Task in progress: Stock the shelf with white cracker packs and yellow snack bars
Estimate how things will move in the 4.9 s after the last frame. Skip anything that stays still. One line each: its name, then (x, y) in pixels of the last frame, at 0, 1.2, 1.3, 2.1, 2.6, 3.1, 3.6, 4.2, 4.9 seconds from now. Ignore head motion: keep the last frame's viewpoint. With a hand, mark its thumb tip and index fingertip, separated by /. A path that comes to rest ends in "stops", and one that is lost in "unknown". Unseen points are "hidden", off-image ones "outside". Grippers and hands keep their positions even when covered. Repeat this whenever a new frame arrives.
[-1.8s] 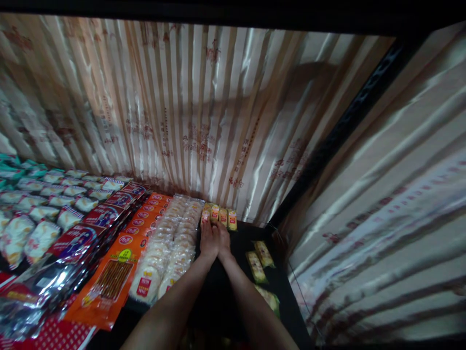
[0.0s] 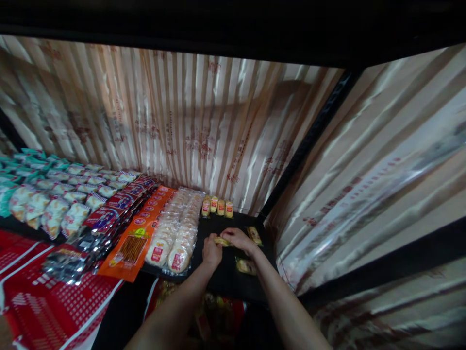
yellow snack bar: (222, 241) (217, 216) (217, 216) (217, 210) stops
yellow snack bar: (255, 236) (255, 236) (255, 236) (255, 236) (255, 236) (255, 236) (254, 230) (228, 245) (222, 234)
left hand: (219, 246)/(217, 237) (216, 231)/(214, 217) (215, 231)/(214, 217) (216, 226)/(216, 215) (211, 219)/(210, 212) (211, 219)/(212, 212) (219, 231)/(221, 226) (217, 246)/(221, 235) (214, 239)/(217, 237)
right hand: (222, 235)/(220, 238) (219, 218)/(218, 219) (219, 216)/(218, 217) (218, 214)/(219, 211) (217, 212)/(216, 209) (216, 213)/(217, 210) (250, 235)/(250, 227) (225, 242)/(224, 241) (222, 230)/(222, 230)

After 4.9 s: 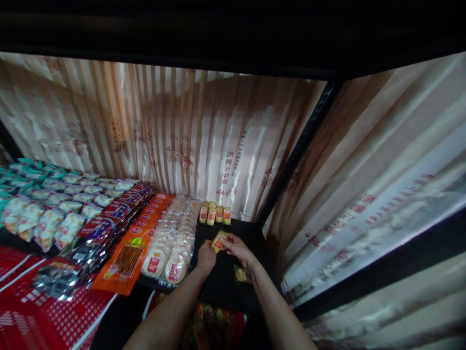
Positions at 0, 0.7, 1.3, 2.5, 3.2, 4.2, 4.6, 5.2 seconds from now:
yellow snack bar: (219, 242) (222, 222) stops
yellow snack bar: (242, 275) (242, 275) hidden (244, 272) (229, 283) (219, 250) (216, 243) (221, 243)
left hand: (212, 247)/(214, 245) (216, 238)/(216, 226) (215, 235)/(215, 225) (231, 262)/(237, 254) (224, 281)/(228, 267) (212, 262)/(216, 249) (210, 254)/(212, 243) (212, 243)/(213, 236)
right hand: (219, 238)/(219, 238) (224, 225)/(225, 218) (223, 221)/(223, 220) (247, 253)/(244, 250) (230, 289)/(229, 273) (220, 254)/(218, 254) (215, 249)/(217, 245) (224, 247)/(232, 237)

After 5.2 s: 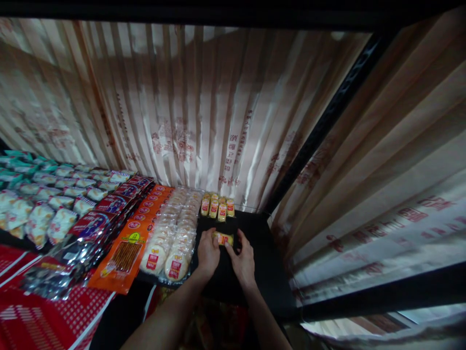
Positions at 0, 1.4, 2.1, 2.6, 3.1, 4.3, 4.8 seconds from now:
yellow snack bar: (224, 239) (208, 210) (205, 209) (204, 210) stops
left hand: (214, 238)/(215, 230) (209, 227)/(205, 219) (207, 223)/(209, 214) (216, 218)/(219, 209) (211, 225)/(213, 219) unknown
right hand: (227, 243)/(235, 231) (207, 212)/(209, 212) (205, 212)/(207, 210) (209, 218)/(206, 215) (214, 225)/(212, 215) (197, 319)/(196, 310) (194, 331)/(196, 317)

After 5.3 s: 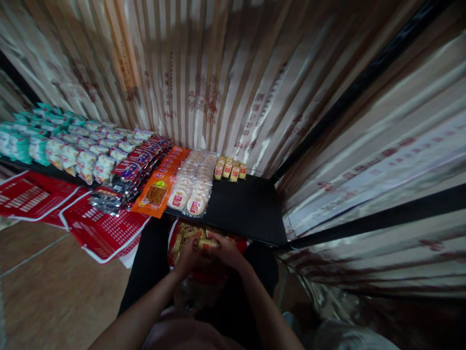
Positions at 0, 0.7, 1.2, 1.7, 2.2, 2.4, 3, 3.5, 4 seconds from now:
yellow snack bar: (208, 244) (217, 233) (225, 226) (231, 212) (235, 199) (234, 191) (229, 175) stops
left hand: (199, 248)/(201, 239) (216, 242)/(211, 236) (221, 236)/(219, 231) (225, 223)/(223, 216) (233, 210)/(230, 203) (235, 204)/(231, 197) (233, 185)/(228, 179) (230, 183)/(226, 179) (230, 182)/(232, 178)
right hand: (210, 250)/(207, 235) (223, 227)/(221, 222) (230, 219)/(228, 216) (230, 217)/(229, 214) (235, 204)/(234, 200) (234, 196)/(235, 193) (231, 179)/(233, 175) (231, 178)/(233, 176) (232, 181)/(232, 176)

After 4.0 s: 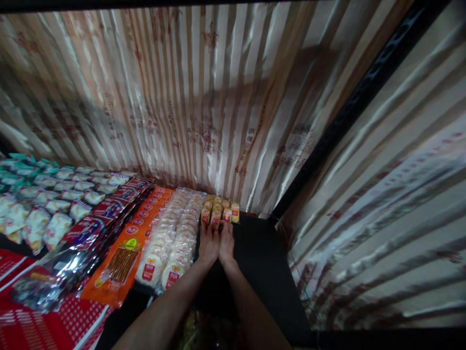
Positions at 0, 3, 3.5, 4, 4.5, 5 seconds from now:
yellow snack bar: hidden hidden hidden (171, 348) (183, 338) (204, 323)
left hand: (216, 234)/(218, 226) (157, 334)/(158, 326) (168, 348)/(165, 325) outside/(160, 327) (175, 346)/(171, 310) (197, 322)/(211, 300)

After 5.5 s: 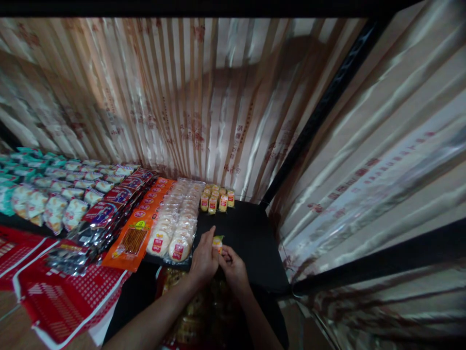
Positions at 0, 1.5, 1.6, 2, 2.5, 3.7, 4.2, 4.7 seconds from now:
yellow snack bar: (217, 245) hidden (204, 206) stops

